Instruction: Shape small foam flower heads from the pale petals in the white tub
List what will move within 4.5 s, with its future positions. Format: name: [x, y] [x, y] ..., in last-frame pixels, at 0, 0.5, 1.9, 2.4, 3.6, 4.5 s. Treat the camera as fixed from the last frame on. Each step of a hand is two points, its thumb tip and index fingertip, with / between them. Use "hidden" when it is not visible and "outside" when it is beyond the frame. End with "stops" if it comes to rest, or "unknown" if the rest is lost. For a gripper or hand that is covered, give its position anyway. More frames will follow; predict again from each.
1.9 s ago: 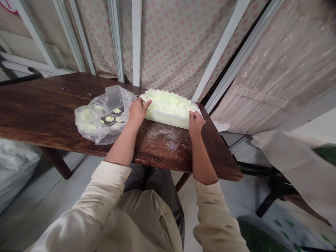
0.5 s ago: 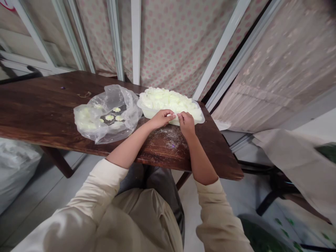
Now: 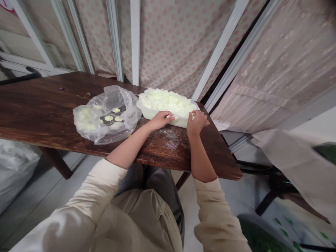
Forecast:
pale foam petal: hidden [177, 131] [167, 142] stops
right hand: [192, 112]/[192, 113] [178, 115]/[177, 117] [168, 140]/[167, 141] [166, 139]/[168, 141] [167, 140]/[167, 142] [168, 138]/[169, 140]

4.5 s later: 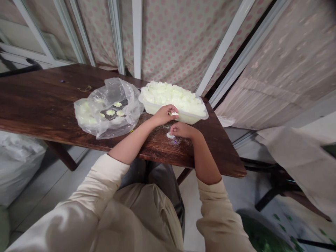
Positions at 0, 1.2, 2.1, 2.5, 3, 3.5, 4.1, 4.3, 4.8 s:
pale foam petal: [170, 135] [170, 132] [180, 111] hidden hidden hidden hidden hidden hidden
left hand: [178, 117]/[178, 113] [179, 119]/[178, 114] [176, 113]/[178, 110] [175, 112]/[177, 109] [176, 109]/[179, 110] [181, 113]/[175, 117] stops
right hand: [170, 134]/[172, 136] [169, 131]/[172, 133] [183, 111]/[183, 113] [194, 106]/[189, 103] [175, 112]/[174, 116] [183, 108]/[182, 115] [181, 109]/[180, 113] [182, 108]/[182, 115] [183, 108]/[184, 117]

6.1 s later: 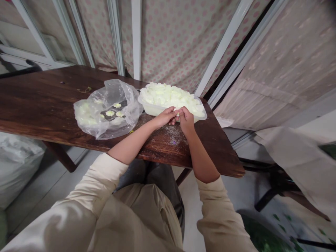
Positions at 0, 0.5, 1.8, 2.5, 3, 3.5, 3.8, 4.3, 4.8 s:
small pale foam flower head: [177, 113] [178, 114] [177, 116] [177, 117] [177, 118] [178, 120] [175, 122] [174, 120] [171, 126]
left hand: [179, 111]/[177, 115] [179, 111]/[179, 117] [179, 111]/[177, 118] [180, 113]/[177, 120] [180, 114]/[177, 120] [180, 118]/[180, 120] [176, 119]/[178, 122] [181, 121]/[178, 124] [176, 111]/[175, 116]
right hand: [180, 109]/[179, 117] [179, 110]/[178, 118] [202, 106]/[201, 110] [206, 108]/[204, 108] [201, 105]/[204, 107] [206, 105]/[202, 106] [200, 107]/[194, 109] [185, 111]/[177, 112] [178, 112]/[178, 114]

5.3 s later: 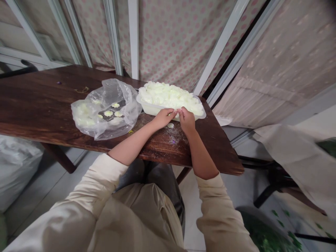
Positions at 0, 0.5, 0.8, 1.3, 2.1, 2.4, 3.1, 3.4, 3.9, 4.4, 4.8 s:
small pale foam flower head: [171, 125] [171, 125] [172, 125] [175, 123] hidden hidden hidden hidden [172, 111] [175, 111] [175, 110]
left hand: [178, 111]/[172, 119] [172, 129]/[170, 124] [170, 129]/[169, 127] [173, 125]/[173, 125] [161, 105]/[159, 106] [162, 103]/[158, 102] [155, 100]/[151, 92] [154, 99]/[148, 82] [173, 113]/[171, 95] [175, 114]/[175, 108] [175, 114]/[175, 109]
right hand: [179, 110]/[180, 116] [203, 105]/[203, 106] [202, 117]/[199, 124] [178, 124]/[183, 127] [196, 109]/[195, 113] [197, 111]/[201, 106] [205, 115]/[216, 110] [205, 111]/[215, 110] [185, 111]/[182, 109] [177, 112]/[175, 112] [177, 111]/[179, 114]

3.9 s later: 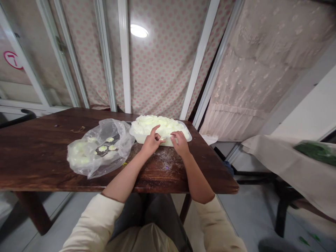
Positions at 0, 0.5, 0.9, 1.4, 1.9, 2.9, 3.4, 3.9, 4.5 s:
left hand: [163, 141]/[159, 126] [165, 141]/[164, 135] [165, 141]/[164, 137] [162, 138]/[161, 134] [165, 140]/[164, 139] [167, 142]/[165, 139] [167, 142]/[166, 139] [164, 141]/[164, 135] [166, 142]/[165, 139]
right hand: [173, 137]/[170, 136] [167, 139]/[165, 139] [167, 139]/[168, 141] [175, 134]/[175, 135] [165, 139]/[163, 139] [166, 139]/[170, 142] [178, 134]/[179, 131] [165, 139]/[163, 139] [166, 139]/[165, 141]

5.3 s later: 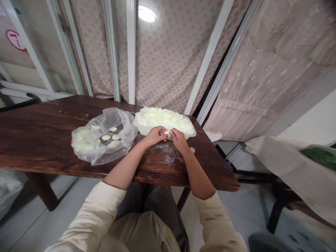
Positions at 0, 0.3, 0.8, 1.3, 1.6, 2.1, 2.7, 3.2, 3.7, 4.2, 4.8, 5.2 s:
pale foam petal: [193, 150] [193, 150] [193, 150] [193, 150] [193, 150] [193, 150] [193, 150] [193, 150] [191, 150] [181, 138] hidden hidden
right hand: [171, 132]/[170, 137] [170, 133]/[170, 137] [170, 133]/[170, 137] [169, 134]/[169, 138] [168, 134]/[168, 138] [188, 128]/[182, 129] [200, 137]/[201, 141] [191, 143]/[192, 148] [187, 149]/[191, 150] [179, 133]/[180, 134] [181, 131]/[181, 134] [178, 131]/[181, 136]

